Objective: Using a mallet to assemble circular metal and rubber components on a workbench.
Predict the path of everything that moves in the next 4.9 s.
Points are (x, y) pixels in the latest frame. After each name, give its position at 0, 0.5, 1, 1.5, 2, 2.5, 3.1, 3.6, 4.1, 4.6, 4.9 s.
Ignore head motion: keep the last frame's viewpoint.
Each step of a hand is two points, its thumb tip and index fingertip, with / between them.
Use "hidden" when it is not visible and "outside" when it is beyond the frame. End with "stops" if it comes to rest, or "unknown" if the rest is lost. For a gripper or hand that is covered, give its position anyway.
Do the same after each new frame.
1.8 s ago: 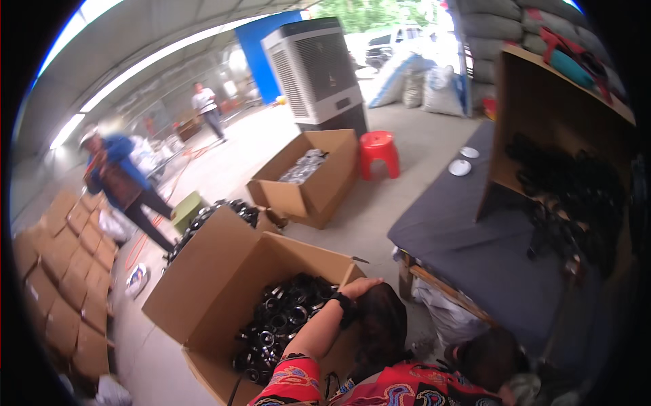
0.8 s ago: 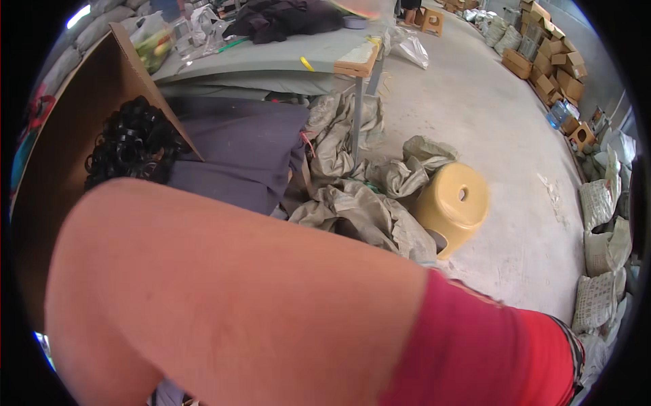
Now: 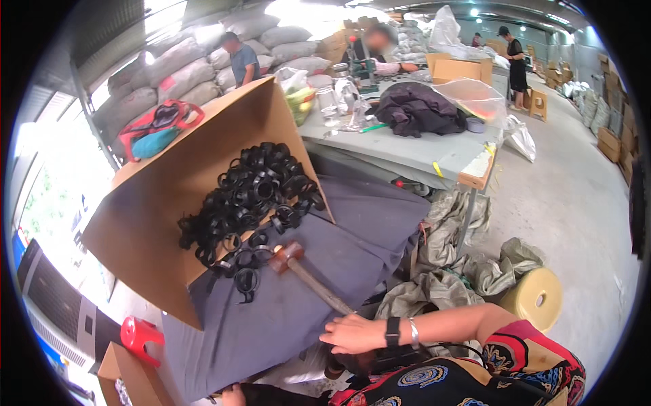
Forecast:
wooden-handled mallet with amber head: (298, 269) (298, 269) (298, 269) (298, 269) (301, 262) (313, 266) (251, 305) (245, 329) (262, 342) (228, 353) (194, 327)
black ring clamp with metal insert: (246, 281) (246, 281) (246, 281) (246, 281) (246, 281) (244, 289) (246, 360) (247, 358) (247, 362) (247, 364) (243, 359)
left hand: (239, 387)/(233, 391) outside/(116, 361) unknown
right hand: (337, 353)/(329, 341) (324, 359)/(320, 342) (326, 356)/(325, 337) (323, 362)/(322, 345) (326, 300)/(327, 273) (340, 289)/(338, 275) (287, 331)/(266, 303) (275, 350)/(252, 330) (292, 358)/(271, 333) (272, 371)/(235, 360) (238, 349)/(207, 329)

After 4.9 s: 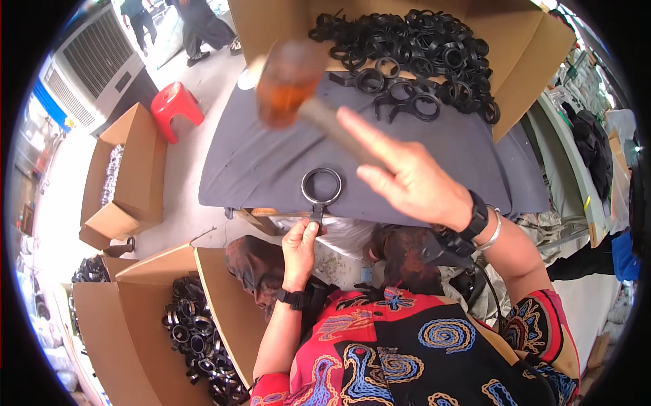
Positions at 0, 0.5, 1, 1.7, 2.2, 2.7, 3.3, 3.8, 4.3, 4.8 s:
wooden-handled mallet with amber head: (317, 114) (364, 161) (486, 156) (466, 153) (487, 153) (357, 154) (355, 111) (355, 200) (291, 167) (302, 102)
black ring clamp with metal insert: (424, 107) (424, 107) (424, 107) (403, 106) (361, 137) (302, 188) stops
left hand: (315, 224)/(322, 230) (308, 225)/(316, 224) (159, 288)/(164, 276) (377, 119)/(373, 113) (317, 131)/(318, 146) (300, 222)/(306, 227) (304, 223)/(309, 230) stops
right hand: (369, 180)/(348, 127) (387, 194)/(383, 156) (466, 186)/(467, 172) (441, 182)/(446, 176) (468, 178)/(469, 175) (381, 194)/(371, 150) (370, 162)/(365, 112) (379, 228)/(365, 191) (337, 200)/(300, 160) (333, 153)/(310, 100)

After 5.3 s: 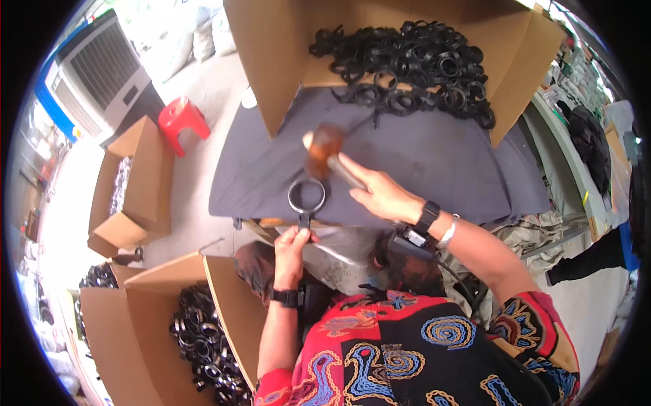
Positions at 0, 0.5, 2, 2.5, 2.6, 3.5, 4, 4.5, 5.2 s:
wooden-handled mallet with amber head: (339, 167) (365, 176) (445, 158) (438, 155) (436, 157) (331, 126) (345, 180) (356, 192) (293, 137)
black ring clamp with metal insert: (366, 95) (366, 95) (337, 91) (302, 194) (300, 199) (307, 199) stops
left hand: (308, 231)/(313, 236) (293, 227)/(301, 232) (330, 117)/(326, 121) (280, 215)/(291, 233) (279, 225)/(293, 237) (300, 227)/(310, 238) (303, 226)/(313, 236) (300, 228)/(311, 238) (303, 223)/(313, 233)
right hand: (357, 181)/(345, 140) (384, 210)/(377, 168) (430, 189)/(443, 161) (434, 181)/(435, 159) (434, 183)/(434, 160) (354, 173)/(341, 118) (363, 191)/(358, 147) (376, 226)/(365, 181) (322, 175)/(301, 127)

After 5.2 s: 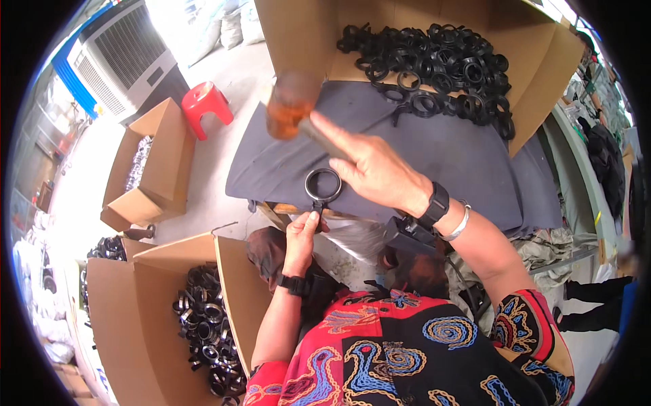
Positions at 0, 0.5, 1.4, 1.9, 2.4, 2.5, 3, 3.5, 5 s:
wooden-handled mallet with amber head: (310, 128) (396, 133) (470, 169) (450, 157) (453, 159) (452, 158) (441, 162) (418, 153) (346, 192)
black ring clamp with metal insert: (322, 187) (209, 218) hidden hidden hidden hidden hidden hidden hidden
black ring clamp with metal insert: (423, 106) (420, 106) (415, 107) (394, 113) (368, 121) (363, 127) (338, 156) (312, 186) (310, 189)
left hand: (315, 213)/(325, 225) (209, 246)/(223, 240) (380, 122)/(373, 119) (381, 114)/(372, 112) (326, 116)/(327, 129) (300, 131)/(306, 147) (285, 223)/(284, 208) (311, 219)/(317, 222) (315, 220)/(320, 225)
right hand: (336, 167)/(318, 119) (403, 166)/(403, 125) (453, 193)/(473, 167) (438, 184)/(454, 158) (441, 182)/(458, 158) (440, 181)/(457, 156) (434, 187)/(451, 159) (422, 182)/(424, 145) (367, 227)/(353, 186)

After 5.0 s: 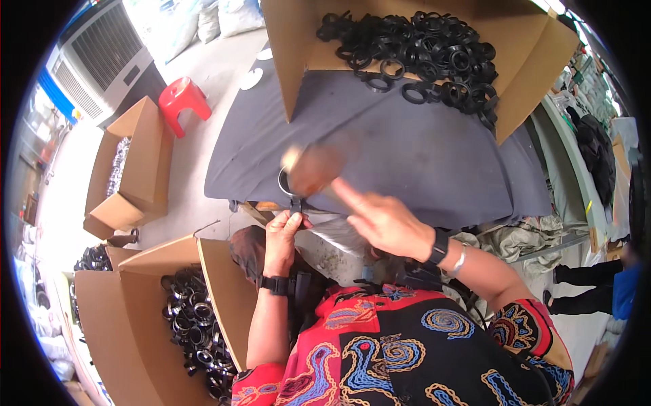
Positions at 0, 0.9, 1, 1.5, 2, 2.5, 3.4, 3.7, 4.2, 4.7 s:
wooden-handled mallet with amber head: (332, 187) (304, 128) (316, 136) (365, 167) (468, 146) (455, 152) (452, 148) (448, 148) (349, 138) (342, 112)
black ring clamp with metal insert: (378, 83) (378, 83) (378, 83) (378, 83) (378, 83) (378, 83) (368, 109) (308, 174) (302, 181) (302, 182)
left hand: (300, 216)/(305, 221) (299, 216)/(304, 222) (299, 215)/(304, 221) (295, 210)/(304, 215) (169, 234)/(175, 228) (347, 94)/(350, 86) (340, 132)/(344, 136) (288, 209)/(295, 213) (297, 211)/(304, 220) (300, 214)/(306, 223)
right hand: (355, 222)/(339, 180) (321, 153)/(309, 111) (332, 155)/(324, 113) (379, 192)/(371, 155) (458, 168)/(469, 139) (443, 180)/(462, 149) (439, 178)/(460, 147) (438, 175)/(455, 143) (365, 177)/(357, 125) (348, 163)/(345, 120)

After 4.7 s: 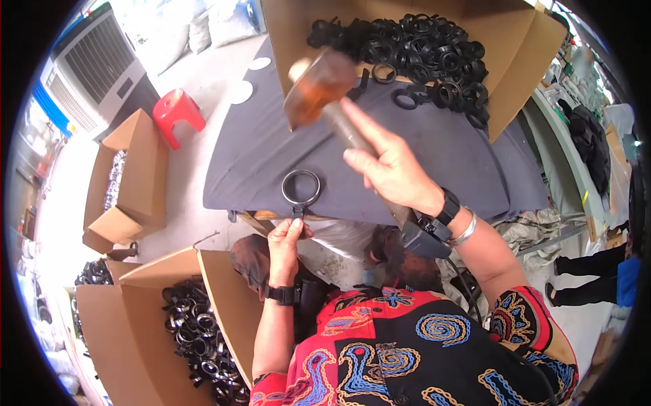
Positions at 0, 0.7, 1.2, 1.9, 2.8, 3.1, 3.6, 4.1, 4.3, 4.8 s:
wooden-handled mallet with amber head: (339, 119) (347, 186) (295, 185) (426, 135) (454, 155) (454, 157) (451, 151) (451, 154) (455, 156) (521, 173)
black ring clamp with metal insert: (301, 190) (300, 191) (301, 199) (162, 277) hidden hidden hidden hidden hidden hidden
black ring clamp with metal insert: (343, 97) (343, 97) (343, 97) (343, 97) (343, 97) (343, 97) (364, 103) (394, 113) stops
left hand: (300, 221)/(306, 230) (301, 220)/(307, 230) (303, 219)/(309, 228) (175, 281)/(184, 276) (399, 121)/(398, 103) (392, 116)/(391, 108) (391, 117)/(376, 98) unknown
right hand: (346, 169)/(342, 127) (362, 223)/(347, 180) (320, 202)/(290, 168) (420, 165)/(423, 135) (440, 180)/(452, 156) (439, 182)/(452, 158) (435, 175)/(448, 151) (436, 176)/(448, 154) (439, 175)/(451, 155) (504, 185)/(515, 173)

